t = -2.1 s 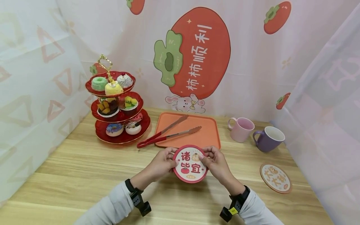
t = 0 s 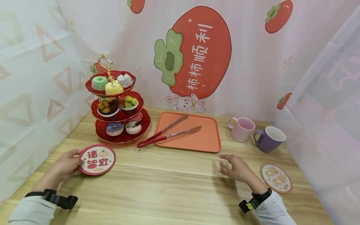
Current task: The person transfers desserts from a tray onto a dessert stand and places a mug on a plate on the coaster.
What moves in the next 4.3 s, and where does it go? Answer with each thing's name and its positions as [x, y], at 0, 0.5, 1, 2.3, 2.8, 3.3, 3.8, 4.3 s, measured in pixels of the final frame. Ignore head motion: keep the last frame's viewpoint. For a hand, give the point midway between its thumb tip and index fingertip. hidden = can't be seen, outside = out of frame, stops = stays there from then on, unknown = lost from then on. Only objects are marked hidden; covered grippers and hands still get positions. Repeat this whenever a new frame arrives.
red-rimmed round coaster: [97, 159] [94, 161] [91, 163] stops
right hand: [217, 163] [218, 166] [217, 166] [218, 162] [227, 150] [239, 139] [240, 135] [240, 134]

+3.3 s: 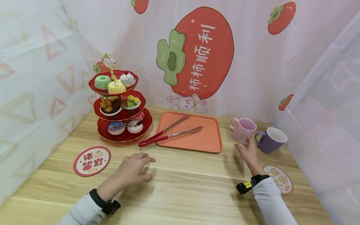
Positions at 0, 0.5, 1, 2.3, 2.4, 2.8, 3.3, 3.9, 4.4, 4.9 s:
pink mug: [244, 130] [244, 130] [244, 130] [240, 128] [240, 128] [240, 128] [240, 128] [240, 128] [236, 129] [227, 131]
left hand: [151, 169] [157, 179] [162, 184] [161, 188] [161, 188] [160, 189] [160, 190] [160, 188] [161, 185] [164, 182]
right hand: [240, 140] [242, 135] [241, 135] [241, 133] [241, 132] [241, 129] [241, 129] [241, 129] [238, 130] [227, 131]

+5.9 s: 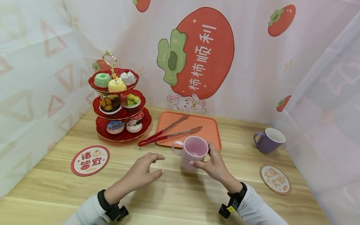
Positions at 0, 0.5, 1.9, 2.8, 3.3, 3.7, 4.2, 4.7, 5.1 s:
pink mug: [194, 153] [182, 166] [179, 165] [155, 155] [139, 151] [127, 149] [110, 145] [94, 146] [91, 147]
left hand: [162, 166] [163, 162] [161, 164] [136, 155] [120, 151] [107, 150] [90, 149] [72, 150] [69, 152]
right hand: [194, 153] [182, 166] [178, 165] [189, 163] [192, 165] stops

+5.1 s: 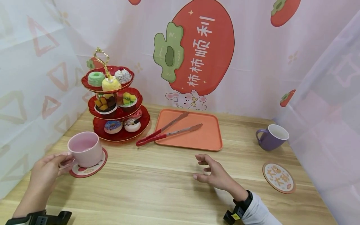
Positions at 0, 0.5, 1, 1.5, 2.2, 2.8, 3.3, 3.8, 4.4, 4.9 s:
left hand: [65, 154] [64, 156] [61, 157] [60, 149] [115, 149] [143, 163] [149, 176] [149, 178] stops
right hand: [192, 166] [193, 171] [194, 175] [195, 175] [197, 175] [200, 173] [203, 173] [216, 166] [250, 163] [275, 168]

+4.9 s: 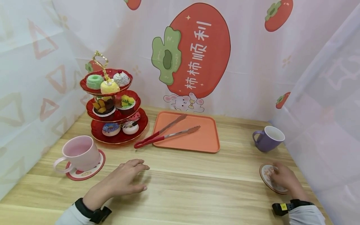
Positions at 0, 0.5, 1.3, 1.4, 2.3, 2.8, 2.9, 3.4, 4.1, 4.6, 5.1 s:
orange-rimmed round coaster: [272, 178] [272, 178] [274, 179] [274, 178] [273, 174] [256, 166] [253, 165] [236, 164] [211, 167] [193, 171] [182, 180]
left hand: [144, 179] [144, 180] [143, 180] [142, 180] [143, 180] [144, 176] [143, 175] [146, 172] [152, 171] [161, 173] [166, 175]
right hand: [271, 169] [273, 171] [279, 171] unknown

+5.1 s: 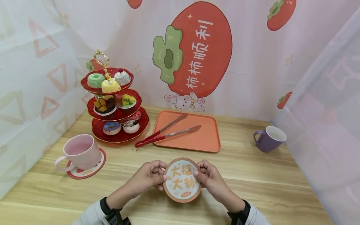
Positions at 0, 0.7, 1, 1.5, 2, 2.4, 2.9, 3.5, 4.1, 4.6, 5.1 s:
orange-rimmed round coaster: [182, 179] [171, 178] [154, 171] [129, 165] [123, 170] [124, 169] [125, 166] stops
left hand: [166, 175] [155, 172] [137, 167] [113, 164] [105, 168] [104, 169] [109, 170] [130, 172] [139, 182] [140, 184] [141, 186]
right hand: [191, 172] [191, 172] [200, 169] [211, 164] [216, 165] [216, 165] [213, 166] [220, 164] [242, 156] [267, 150] [273, 143]

